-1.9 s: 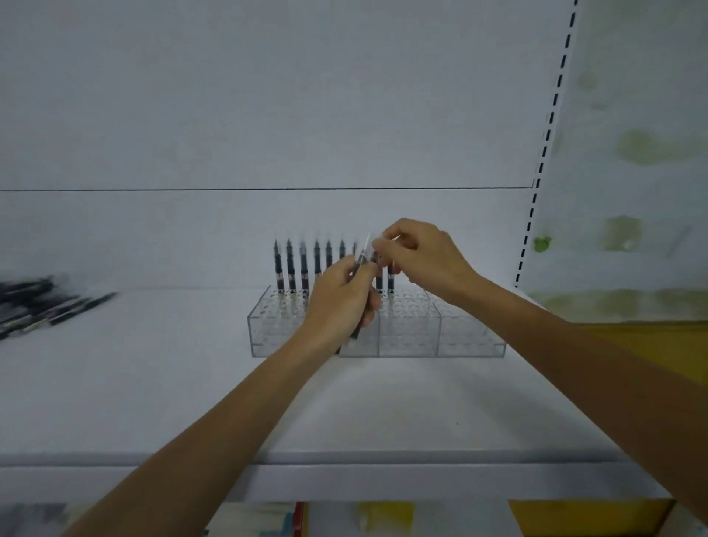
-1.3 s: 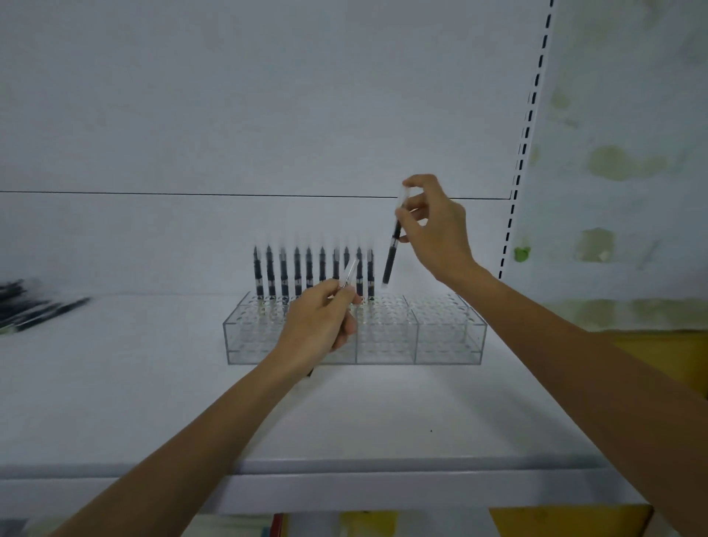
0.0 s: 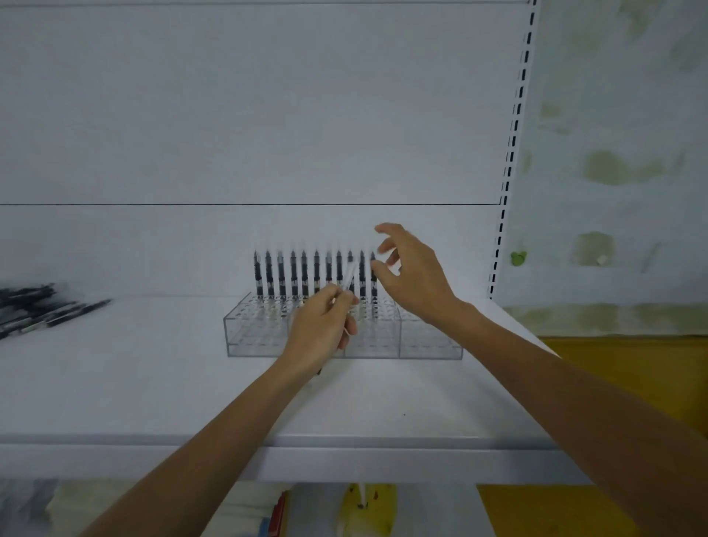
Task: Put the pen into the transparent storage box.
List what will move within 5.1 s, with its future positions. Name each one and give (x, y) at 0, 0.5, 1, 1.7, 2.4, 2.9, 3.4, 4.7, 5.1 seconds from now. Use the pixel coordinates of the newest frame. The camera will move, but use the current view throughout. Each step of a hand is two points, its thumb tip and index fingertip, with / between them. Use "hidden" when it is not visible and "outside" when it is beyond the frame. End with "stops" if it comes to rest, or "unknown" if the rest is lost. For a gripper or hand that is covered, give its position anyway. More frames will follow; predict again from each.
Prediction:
black pen with clear cap: (340, 304) (378, 271) (391, 242) (389, 275) stops
left hand: (347, 287)/(360, 302) (386, 299)/(389, 309) (377, 364)/(377, 350) (369, 359)/(374, 353) (85, 346)/(100, 336) outside outside outside outside
right hand: (372, 259)/(371, 231) (385, 238)/(385, 241) (398, 212)/(397, 191) (389, 258)/(389, 233) (162, 286)/(154, 253) outside outside outside outside

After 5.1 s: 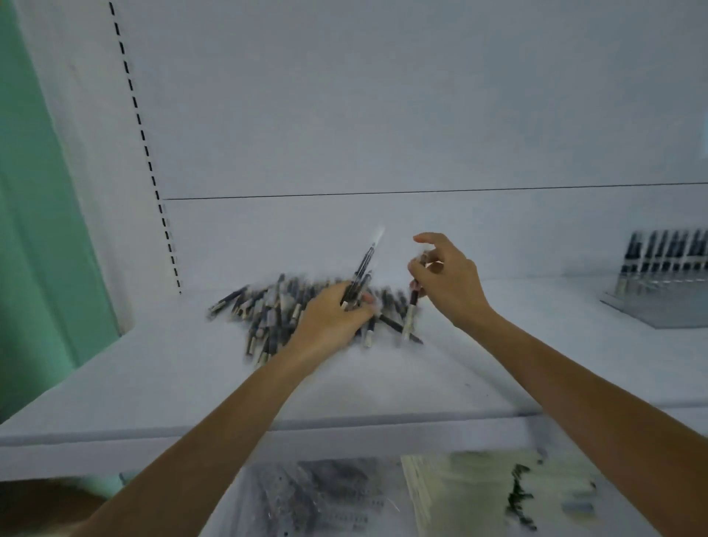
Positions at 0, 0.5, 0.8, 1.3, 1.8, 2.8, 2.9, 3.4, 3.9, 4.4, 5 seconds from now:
black pen with clear cap: (415, 293) outside outside outside outside outside stops
black pen with clear cap: (354, 297) outside outside outside outside outside outside outside outside stops
black pen with clear cap: (361, 271) (688, 317) outside outside outside outside outside outside outside outside outside
left hand: (373, 300)/(373, 304) (707, 323)/outside outside outside outside outside outside outside outside outside outside
right hand: (415, 262)/(411, 239) outside outside outside outside outside outside outside outside outside outside

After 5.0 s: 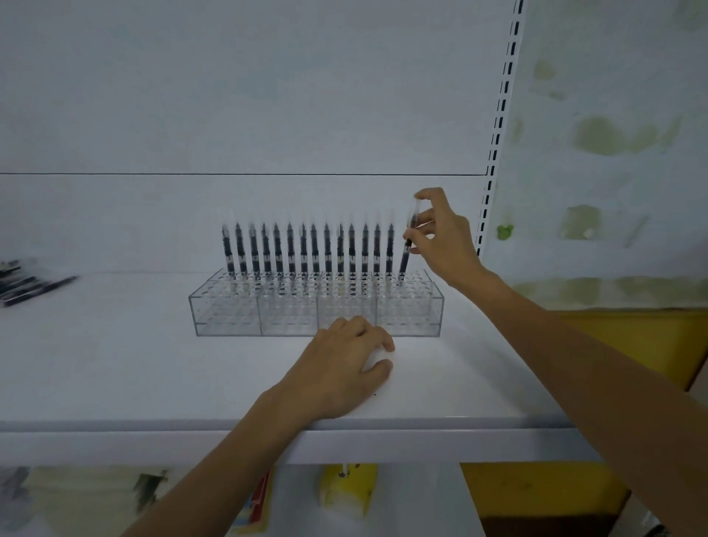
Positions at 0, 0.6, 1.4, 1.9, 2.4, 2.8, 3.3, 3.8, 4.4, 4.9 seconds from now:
black pen with clear cap: hidden hidden hidden hidden hidden outside outside outside (11, 329) (281, 415)
black pen with clear cap: hidden hidden hidden hidden hidden hidden hidden outside outside (150, 350)
black pen with clear cap: hidden hidden hidden hidden hidden hidden hidden outside outside (145, 353)
left hand: (391, 351)/(398, 336) (272, 335)/(284, 319) outside outside outside outside outside outside outside (139, 359)/(153, 379)
right hand: (410, 231)/(413, 199) (361, 204)/(360, 161) outside outside outside outside outside outside (3, 303)/(21, 254) (272, 376)/(322, 327)

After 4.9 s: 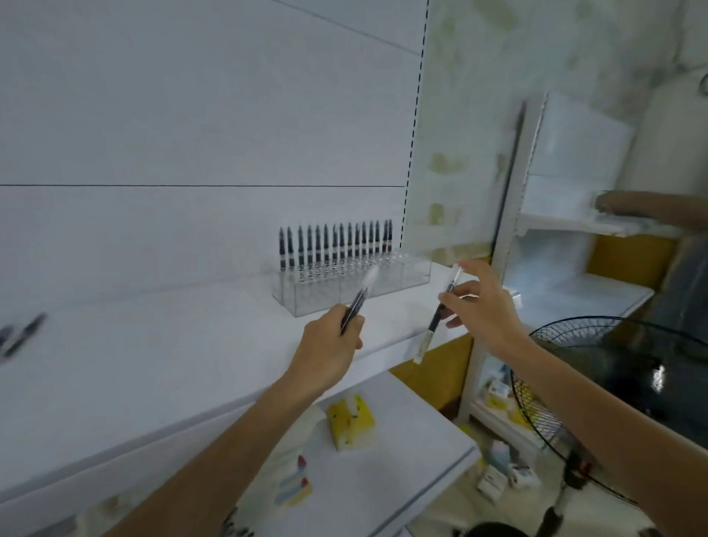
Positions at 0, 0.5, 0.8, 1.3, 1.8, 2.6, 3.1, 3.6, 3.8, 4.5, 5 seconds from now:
black pen with clear cap: (438, 314) (418, 232) (420, 213) (408, 215) (397, 236) stops
black pen with clear cap: (356, 304) (371, 242) (379, 238) (386, 246) (378, 249) (310, 222) (291, 248) stops
black pen with clear cap: (351, 308) (367, 242) (375, 238) (381, 247) (373, 251) (277, 279) (266, 282) (292, 253) (307, 237) (307, 225) (300, 250)
left hand: (357, 310)/(359, 323) (375, 243)/(376, 256) (384, 241)/(388, 249) (389, 251)/(396, 258) (378, 257)/(388, 263) (281, 280)/(287, 289) (269, 283)/(276, 297) (297, 253)/(300, 265) (312, 277)/(309, 269) (319, 315)/(311, 307) (314, 307)/(311, 302)
right hand: (439, 292)/(453, 264) (425, 221)/(439, 198) (424, 201)/(432, 179) (409, 207)/(411, 184) (399, 220)/(398, 195) (313, 206)/(315, 182) (290, 237)/(280, 215) (289, 240)/(290, 221) (305, 212)/(310, 181) (303, 208)/(303, 182) (300, 227)/(294, 204)

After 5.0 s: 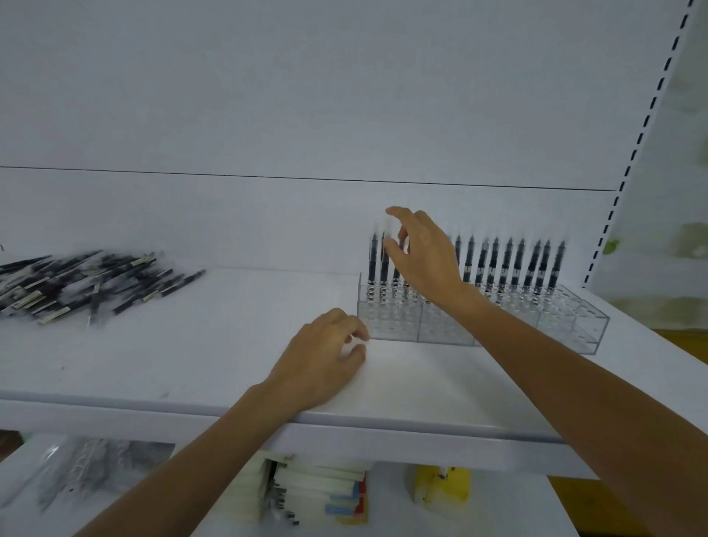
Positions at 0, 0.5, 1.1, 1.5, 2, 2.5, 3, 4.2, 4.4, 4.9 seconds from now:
black pen with clear cap: hidden hidden hidden hidden hidden (8, 271) (15, 211) (390, 402) (415, 314) (402, 230)
black pen with clear cap: hidden hidden hidden hidden hidden outside outside (315, 355) (344, 298) (345, 249)
black pen with clear cap: hidden hidden outside outside (14, 265) outside outside (309, 350) (338, 292) (336, 246)
left hand: (365, 335)/(369, 328) (102, 320)/(113, 314) outside outside outside/(5, 266) outside outside (299, 362)/(301, 382) (339, 296)/(325, 317) (339, 249)/(333, 269)
right hand: (389, 234)/(389, 205) (151, 234)/(152, 205) (26, 263)/(33, 248) (42, 213)/(50, 201) (13, 238)/(20, 231) (5, 262)/(22, 261) (27, 215)/(31, 230) (400, 364)/(442, 313) (423, 284)/(448, 236) (411, 211)/(426, 173)

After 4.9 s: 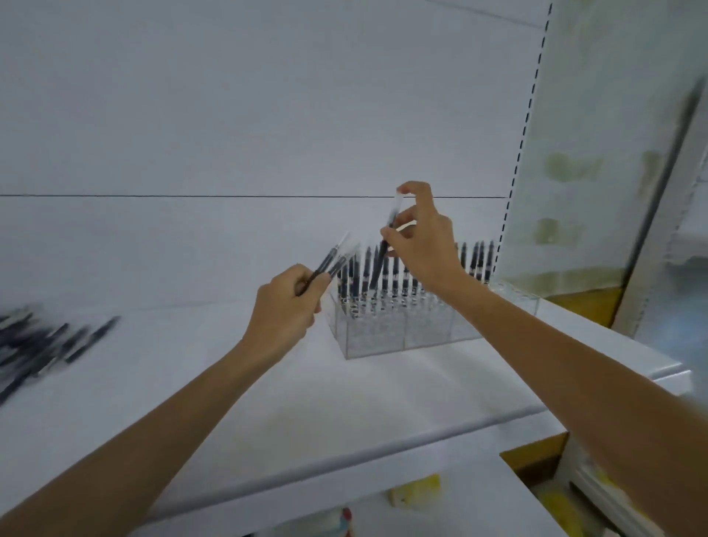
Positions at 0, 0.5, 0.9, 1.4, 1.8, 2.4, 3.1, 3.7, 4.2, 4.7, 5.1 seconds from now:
black pen with clear cap: (384, 246) (375, 255) (369, 278) (369, 278) (369, 278) (369, 278) (369, 278) (369, 278) (369, 278) hidden hidden
black pen with clear cap: (333, 271) (334, 295) (346, 300) (401, 231) (383, 264) (381, 270) (379, 275) (379, 275) (379, 275) hidden hidden
black pen with clear cap: (321, 269) (320, 295) (332, 297) (336, 302) (321, 313) (376, 276) (402, 248) (390, 274) (390, 274) hidden hidden
left hand: (325, 272)/(320, 294) (325, 297)/(326, 317) (334, 301)/(344, 318) (337, 309)/(343, 324) (320, 326)/(325, 338) (384, 285)/(387, 284) (397, 372)/(393, 360) (384, 362)/(382, 345) outside outside outside
right hand: (386, 226)/(397, 190) (375, 239)/(376, 203) (380, 253)/(384, 225) (404, 206)/(416, 163) (386, 241)/(384, 211) (374, 265)/(377, 244) (401, 234)/(405, 193) (403, 260)/(402, 207) (53, 340)/(42, 322) outside outside

